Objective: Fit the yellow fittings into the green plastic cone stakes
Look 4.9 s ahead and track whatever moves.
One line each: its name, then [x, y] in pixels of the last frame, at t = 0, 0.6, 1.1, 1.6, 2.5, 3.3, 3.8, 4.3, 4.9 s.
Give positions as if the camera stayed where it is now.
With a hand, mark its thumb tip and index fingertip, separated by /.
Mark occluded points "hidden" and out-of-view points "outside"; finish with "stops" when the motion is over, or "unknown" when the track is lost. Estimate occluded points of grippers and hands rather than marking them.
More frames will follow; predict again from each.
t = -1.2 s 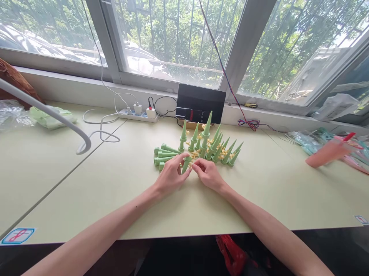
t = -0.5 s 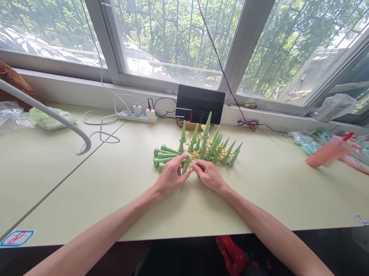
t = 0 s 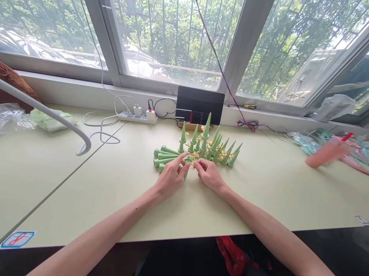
green plastic cone stake: [187, 169] [187, 164] [188, 164] [187, 164] [169, 137] [172, 142] stops
green plastic cone stake: hidden hidden hidden hidden hidden hidden [171, 153] [170, 152] [183, 156]
small yellow fitting: [192, 163] [192, 163] [193, 163] [192, 166] [172, 140] [175, 144] stops
left hand: [189, 164]/[190, 155] [189, 167]/[192, 163] [191, 169]/[190, 169] [192, 168]/[183, 173] [173, 142]/[169, 145] [176, 147]/[171, 148] [168, 149]/[166, 150] [169, 149]/[166, 150] [179, 151]/[177, 155]
right hand: [194, 162]/[196, 170] [196, 160]/[197, 172] [197, 159]/[199, 172] [194, 163]/[197, 171] [191, 166]/[203, 176] [190, 167]/[201, 175] [190, 167]/[200, 177] [190, 167]/[200, 178] [195, 162]/[196, 168]

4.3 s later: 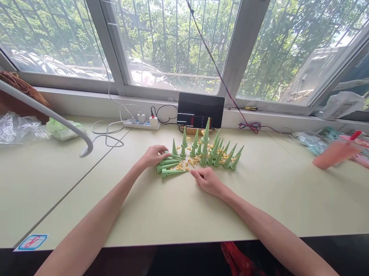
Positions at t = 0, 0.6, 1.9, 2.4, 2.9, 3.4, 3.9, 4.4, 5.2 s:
green plastic cone stake: [173, 156] [185, 160] [194, 176] [187, 161] [185, 160] [188, 162] stops
left hand: [172, 154]/[169, 155] [181, 155]/[179, 159] [193, 185]/[197, 177] [191, 169]/[188, 166] [190, 167]/[187, 164] [192, 170]/[189, 165] stops
right hand: [192, 171]/[202, 182] [197, 165]/[198, 172] [195, 169]/[199, 171] [196, 167]/[195, 166] [194, 170]/[188, 163] [197, 169]/[191, 161] [199, 168]/[193, 162] [197, 171]/[193, 169] [198, 172]/[197, 175]

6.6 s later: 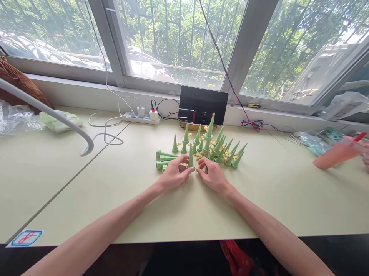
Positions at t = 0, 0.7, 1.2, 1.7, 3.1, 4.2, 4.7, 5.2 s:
right hand: [198, 168]/[199, 167] [198, 164]/[201, 167] [198, 164]/[202, 168] [198, 164]/[202, 170] [197, 168]/[194, 164] [197, 170]/[198, 176] [196, 171]/[199, 177] [196, 169]/[198, 174]

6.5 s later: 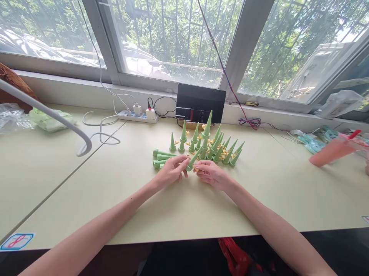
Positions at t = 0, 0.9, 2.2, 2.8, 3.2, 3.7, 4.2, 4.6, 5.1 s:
left hand: [192, 162]/[194, 165] [193, 167]/[187, 174] [192, 166]/[192, 170] [193, 168]/[189, 175] [193, 167]/[189, 174] [193, 166]/[191, 172] [192, 165]/[194, 170] [193, 167]/[193, 171] [193, 167]/[191, 173]
right hand: [195, 166]/[197, 172] [192, 175]/[195, 180] [193, 170]/[198, 176] [191, 174]/[195, 179] [191, 175]/[195, 181] [191, 172]/[194, 177] [194, 169]/[197, 176] [192, 171]/[195, 176] [192, 174]/[195, 180]

